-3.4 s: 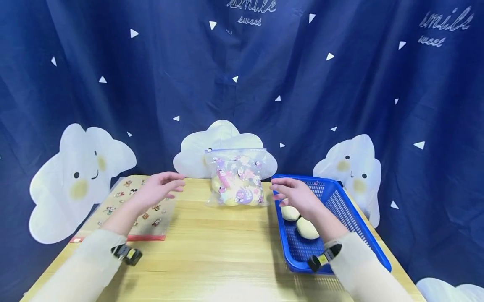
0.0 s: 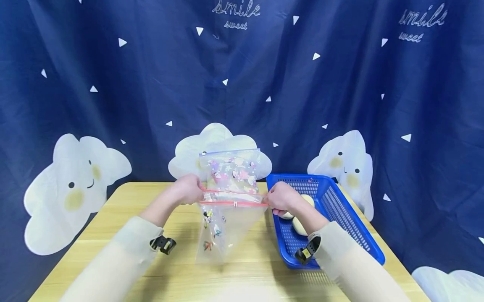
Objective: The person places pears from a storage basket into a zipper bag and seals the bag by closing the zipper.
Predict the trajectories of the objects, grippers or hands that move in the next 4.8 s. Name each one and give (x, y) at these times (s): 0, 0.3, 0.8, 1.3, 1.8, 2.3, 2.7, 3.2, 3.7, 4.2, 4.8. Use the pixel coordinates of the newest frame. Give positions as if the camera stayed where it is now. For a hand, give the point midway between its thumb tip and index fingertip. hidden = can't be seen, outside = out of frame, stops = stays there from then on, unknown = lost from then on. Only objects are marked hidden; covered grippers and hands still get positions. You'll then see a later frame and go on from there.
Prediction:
large pale yellow pear: (299, 226) (299, 226) (299, 226) (299, 226) (299, 226) (304, 226) (308, 226) (304, 197) (282, 175) (255, 180) (242, 203)
left hand: (198, 196) (207, 192) (209, 186) (208, 188) (210, 189) (210, 189) (210, 189) (212, 189) (212, 189) (213, 189) (217, 190)
right hand: (266, 205) (262, 205) (260, 199) (280, 185) (307, 207) (302, 218) (303, 219) (300, 191) (280, 173) (258, 177) (240, 199)

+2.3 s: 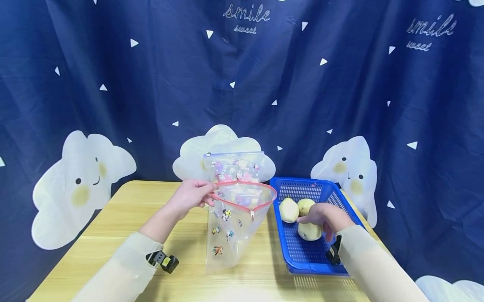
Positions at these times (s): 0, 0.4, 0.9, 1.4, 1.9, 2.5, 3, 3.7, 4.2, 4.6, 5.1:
large pale yellow pear: (309, 229) (313, 230) (310, 200) (289, 178) (262, 183) (246, 206) (233, 227) stops
right hand: (306, 221) (306, 223) (305, 195) (286, 176) (264, 179) (245, 201) (257, 191) (302, 186) (306, 199) (303, 206) (306, 206)

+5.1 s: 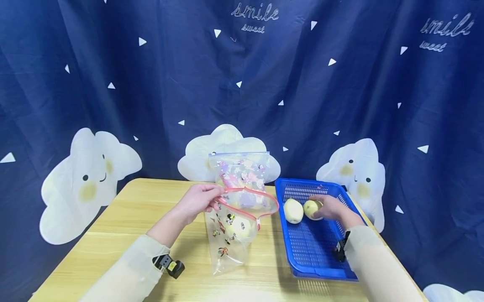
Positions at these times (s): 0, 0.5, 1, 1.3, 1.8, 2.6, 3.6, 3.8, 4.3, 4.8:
red-zipper Mickey bag: (237, 225) (237, 226) (238, 226) (237, 226) (236, 227) (226, 225) stops
round yellow pear: (313, 209) (318, 193) (302, 186) (282, 187) (257, 198) (243, 224) stops
pale yellow pear: (293, 211) (293, 211) (293, 211) (293, 211) (293, 211) (293, 211) (293, 212) (292, 211) (293, 211) (300, 196)
right hand: (311, 208) (317, 190) (301, 181) (282, 182) (255, 194) (274, 184) (293, 201) (292, 205) (293, 210) (301, 195)

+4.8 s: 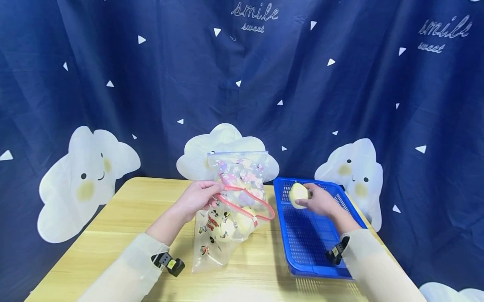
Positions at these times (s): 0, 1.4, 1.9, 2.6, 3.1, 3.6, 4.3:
red-zipper Mickey bag: (225, 224) (224, 220) (222, 222) (232, 217) (241, 217) (242, 217) (241, 221)
large pale yellow pear: (225, 229) (225, 229) (216, 233) hidden hidden hidden hidden
pale yellow pear: (299, 195) (227, 210) (223, 213) hidden hidden hidden hidden
left hand: (223, 189) (225, 183) (221, 183) (207, 180) (204, 200) (213, 194) (193, 186)
right hand: (300, 195) (247, 195) (249, 221) (260, 193) (274, 196) (273, 200) (288, 199)

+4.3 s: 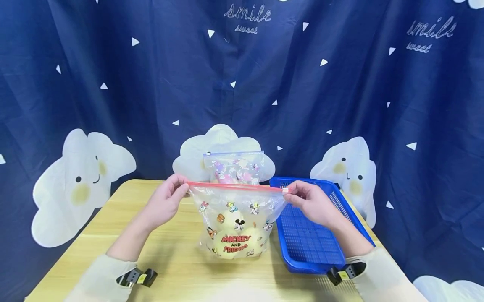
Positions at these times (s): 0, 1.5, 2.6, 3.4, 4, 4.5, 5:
left hand: (189, 187) (202, 191) (277, 202) (216, 198) (197, 200) (198, 193) (198, 188)
right hand: (283, 197) (284, 209) (284, 206) (286, 204) (280, 201) (281, 199) (273, 195)

